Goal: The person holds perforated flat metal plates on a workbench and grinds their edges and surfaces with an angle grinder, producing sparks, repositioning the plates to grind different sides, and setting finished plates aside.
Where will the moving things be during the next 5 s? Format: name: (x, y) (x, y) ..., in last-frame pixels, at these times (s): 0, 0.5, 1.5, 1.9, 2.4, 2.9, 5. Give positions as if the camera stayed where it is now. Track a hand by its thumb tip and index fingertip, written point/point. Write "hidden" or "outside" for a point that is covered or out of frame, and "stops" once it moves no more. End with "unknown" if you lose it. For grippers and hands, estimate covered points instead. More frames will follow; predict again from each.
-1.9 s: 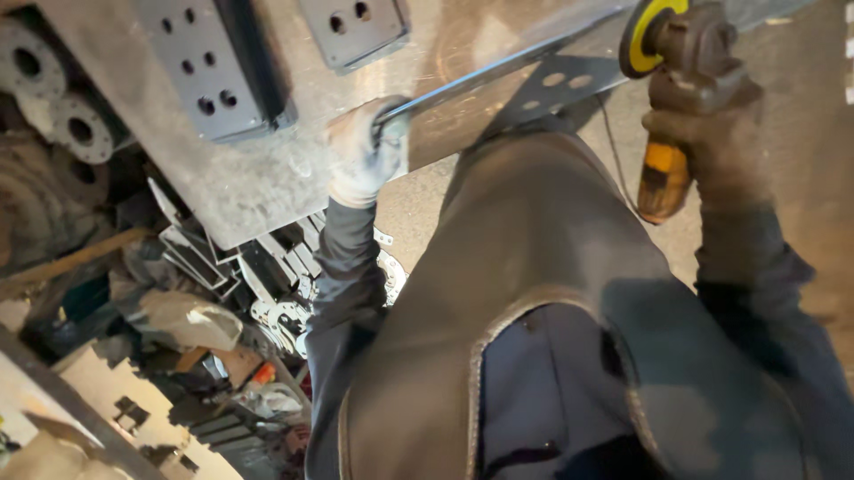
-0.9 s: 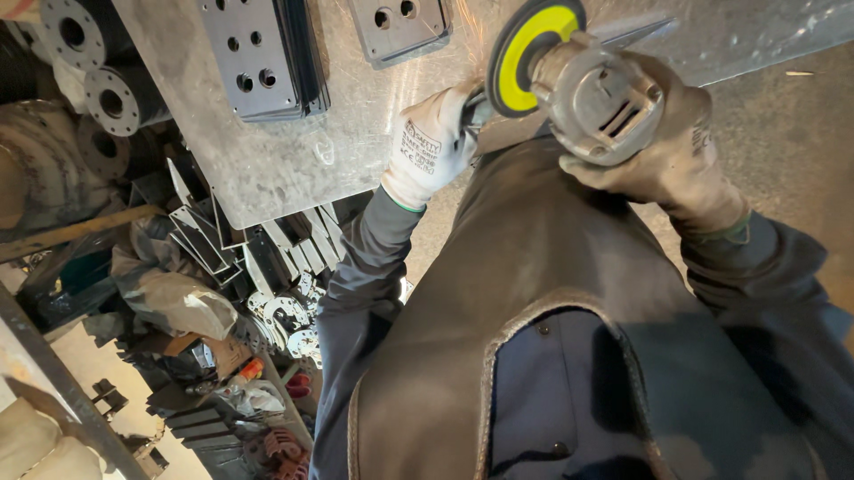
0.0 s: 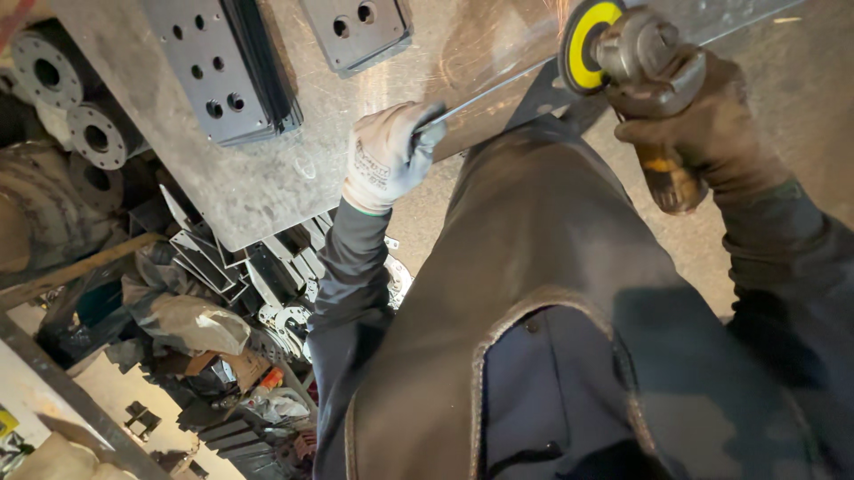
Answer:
yellow angle grinder: (647, 87) (703, 82) (610, 112) (580, 119) (642, 106) (691, 97) (631, 130)
perforated flat metal plate: (514, 77) (539, 71) (494, 95) (469, 109) (514, 86) (527, 75) (422, 117)
left hand: (430, 128)/(434, 106) (428, 123)/(435, 108) (456, 121)/(452, 98) (453, 124)/(452, 100) (435, 120)/(435, 101) (430, 121)/(425, 109) (506, 84)/(500, 72)
right hand: (619, 132)/(630, 82) (677, 98)/(679, 65) (590, 184)/(600, 75) (569, 192)/(572, 84) (613, 149)/(623, 86) (659, 112)/(670, 80) (601, 164)/(640, 112)

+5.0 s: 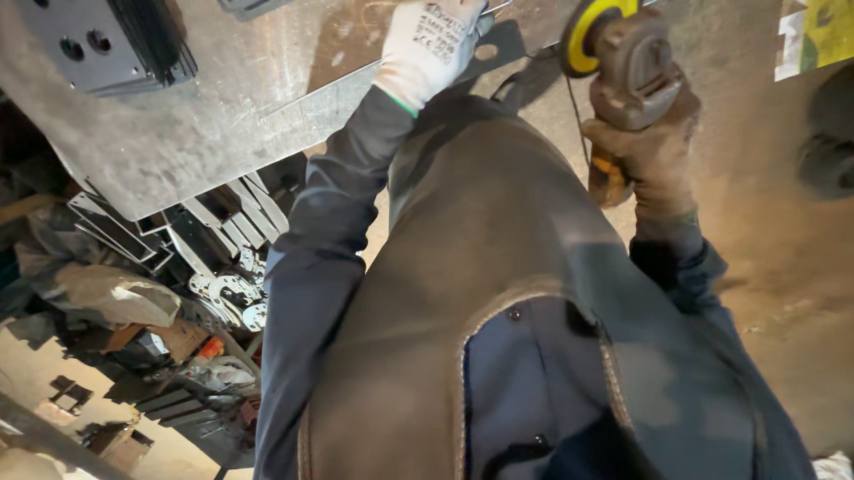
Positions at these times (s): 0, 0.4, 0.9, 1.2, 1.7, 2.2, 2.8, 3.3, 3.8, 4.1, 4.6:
yellow angle grinder: (624, 87) (601, 63) (606, 56) (625, 57) (601, 57) (615, 49) (620, 70) (646, 57) (648, 42) (632, 31) (645, 21)
perforated flat metal plate: (387, 59) (405, 56) (437, 48) (440, 38) (437, 49) (440, 54) (444, 61) (367, 36) (312, 55) (313, 45) (299, 58)
left hand: (488, 23)/(482, 7) (473, 39)/(486, 13) (485, 46)/(482, 21) (480, 32)/(475, 6) (477, 38)/(493, 2) (480, 54)/(490, 20) (439, 79)/(441, 50) (312, 47)/(312, 39) (250, 55)/(239, 31) (276, 32)/outside (260, 88)/(214, 55)
right hand: (589, 125)/(636, 66) (568, 117)/(631, 30) (575, 90)/(593, 50) (590, 100)/(607, 40) (566, 104)/(644, 18) (588, 94)/(599, 50) (594, 89)/(598, 48) (606, 70)/(609, 70) (618, 78)/(625, 43) (609, 75)/(612, 41) (616, 66)/(623, 24)

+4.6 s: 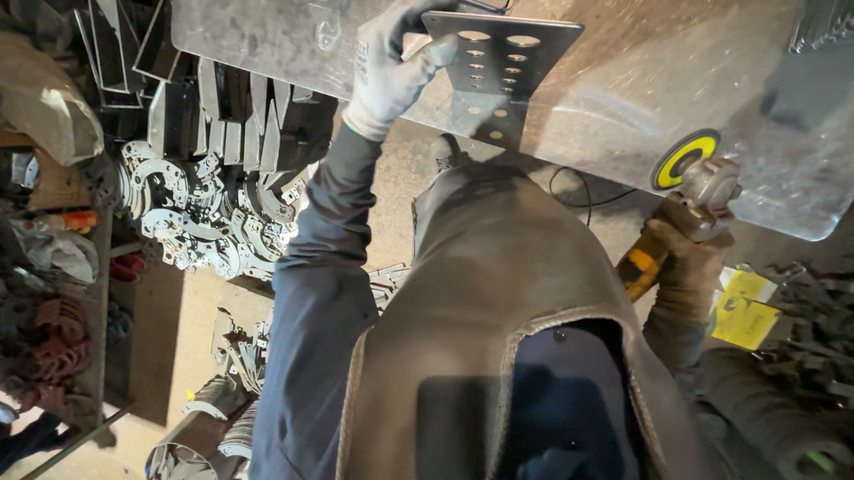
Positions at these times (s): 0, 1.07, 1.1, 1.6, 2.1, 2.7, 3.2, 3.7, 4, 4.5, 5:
yellow angle grinder: (687, 211) (670, 207) (670, 205) (677, 209) (679, 216) (695, 226) (738, 184) (741, 126) (698, 124) (640, 122) (645, 110)
perforated flat metal plate: (496, 56) (522, 101) (522, 101) (538, 103) (582, 121) (630, 77) (628, 59) (601, 72) (586, 71) (552, 55) (520, 35)
left hand: (454, 51)/(446, 7) (559, 149)/(589, 135) (560, 149)/(589, 135) (559, 146)/(595, 135) (573, 144)/(589, 127) (626, 55)/(617, 32) (591, 49)/(598, 39) (585, 75)/(590, 60) (558, 73)/(568, 58) (505, 62)/(503, 47) (435, 36)/(430, 23)
right hand: (653, 225)/(672, 204) (626, 245)/(669, 193) (626, 243)/(667, 193) (637, 238)/(665, 194) (648, 239)/(665, 207) (655, 239)/(681, 215) (667, 223)/(759, 157) (680, 180)/(791, 95) (652, 175)/(689, 114) (618, 136)/(626, 103) (625, 112)/(631, 92)

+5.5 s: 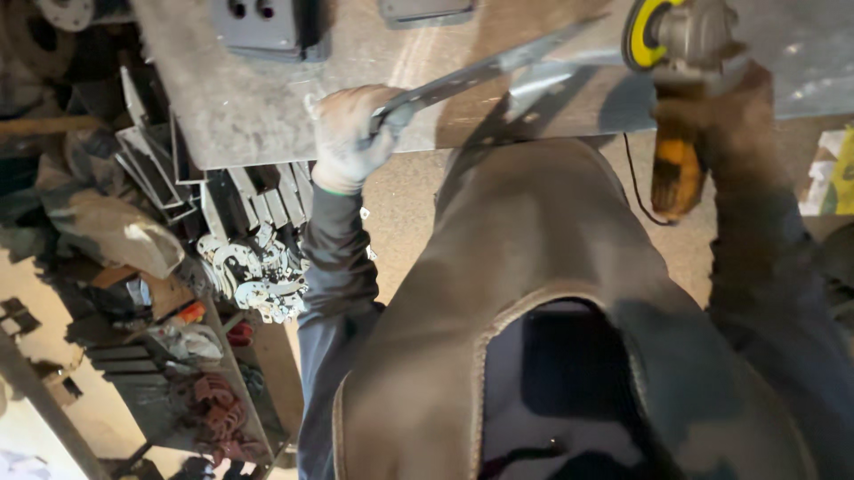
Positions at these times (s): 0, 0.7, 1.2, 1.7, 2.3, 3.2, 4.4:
yellow angle grinder: (687, 80) (561, 113) (611, 100) (648, 92) (644, 92) (661, 154) (540, 98)
perforated flat metal plate: (487, 67) (449, 105) (478, 79) (486, 72) (467, 71) (463, 77) (439, 70)
left hand: (407, 108)/(399, 95) (430, 116)/(445, 86) (422, 109)/(415, 93) (403, 110)/(396, 100) (365, 113)/(359, 104) (500, 87)/(479, 63) (410, 111)/(407, 79)
right hand: (655, 107)/(675, 61) (546, 183)/(554, 86) (576, 139)/(596, 90) (618, 109)/(622, 91) (639, 102)/(625, 106) (625, 168)/(641, 127) (519, 170)/(529, 66)

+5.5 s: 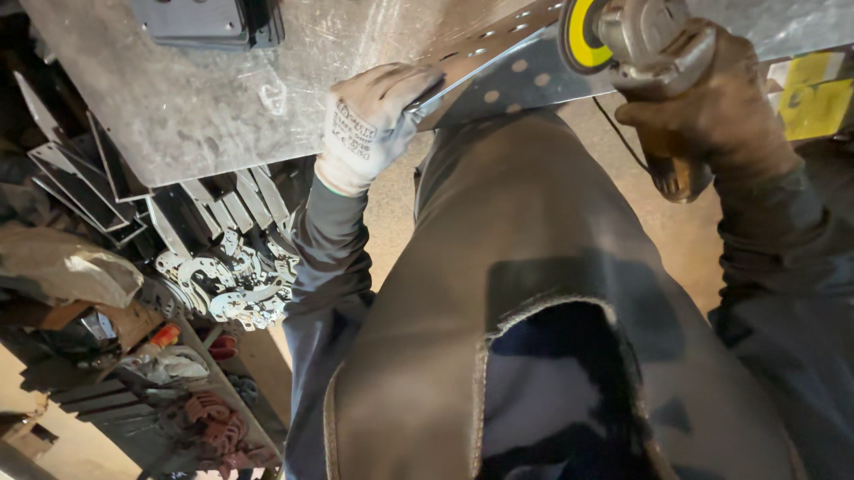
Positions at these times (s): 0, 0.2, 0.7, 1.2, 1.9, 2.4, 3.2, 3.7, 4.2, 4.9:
yellow angle grinder: (654, 64) (675, 59) (713, 53) (688, 59) (704, 93) (674, 101) (633, 100) (662, 100) (680, 93) (701, 81)
perforated flat metal plate: (500, 43) (504, 41) (517, 25) (506, 32) (464, 38) (430, 76) (436, 80) (440, 73) (443, 65) (496, 75)
left hand: (413, 111)/(430, 72) (414, 110)/(432, 72) (423, 102)/(430, 72) (389, 94)/(389, 75) (471, 59)/(442, 50) (514, 37)/(522, 19) (505, 61)/(522, 27) unknown
right hand: (616, 128)/(630, 80) (625, 102)/(643, 67) (682, 59)/(731, 5) (681, 53)/(669, 63) (679, 124)/(694, 72) (651, 133)/(659, 84) (614, 135)/(616, 99) (636, 132)/(658, 84) (642, 131)/(682, 82) (652, 121)/(731, 53)

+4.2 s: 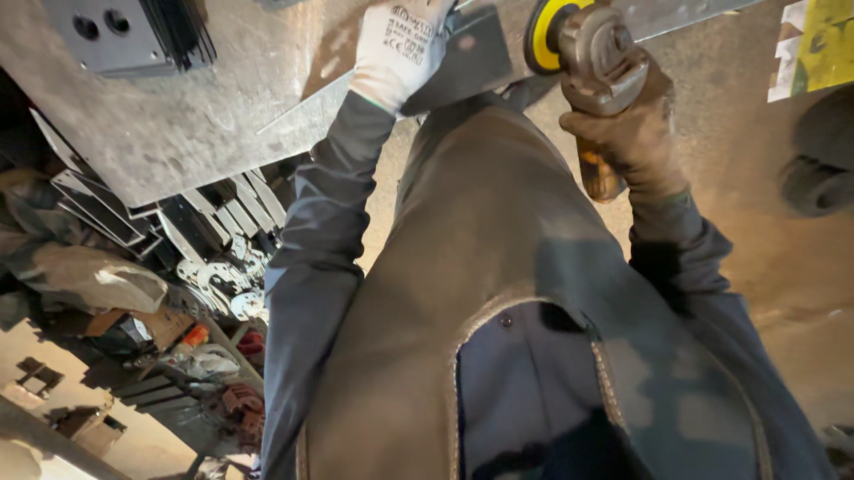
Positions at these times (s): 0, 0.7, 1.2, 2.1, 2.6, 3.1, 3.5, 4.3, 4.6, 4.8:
yellow angle grinder: (596, 73) (599, 63) (608, 74) (636, 116) (631, 120) (625, 115) (623, 93) (625, 103) (630, 110) (638, 102)
perforated flat metal plate: (350, 69) (399, 75) (413, 76) (431, 83) (435, 86) (430, 79) (423, 79) (463, 81) (445, 31) (425, 24)
left hand: (450, 15)/outside (463, 46)/(479, 17) (472, 59)/(474, 39) (507, 74)/(509, 30) (501, 80)/(511, 33) (489, 79)/(502, 37) (474, 64)/(488, 29) (459, 92)/(477, 66) (387, 43)/(374, 17) (370, 24)/(349, 2)
right hand: (562, 118)/(597, 61) (558, 110)/(624, 28) (584, 113)/(588, 64) (595, 161)/(630, 99) (592, 160)/(625, 106) (591, 158)/(610, 106) (585, 148)/(627, 68) (597, 132)/(603, 63) (595, 134)/(607, 93) (603, 137)/(617, 86)

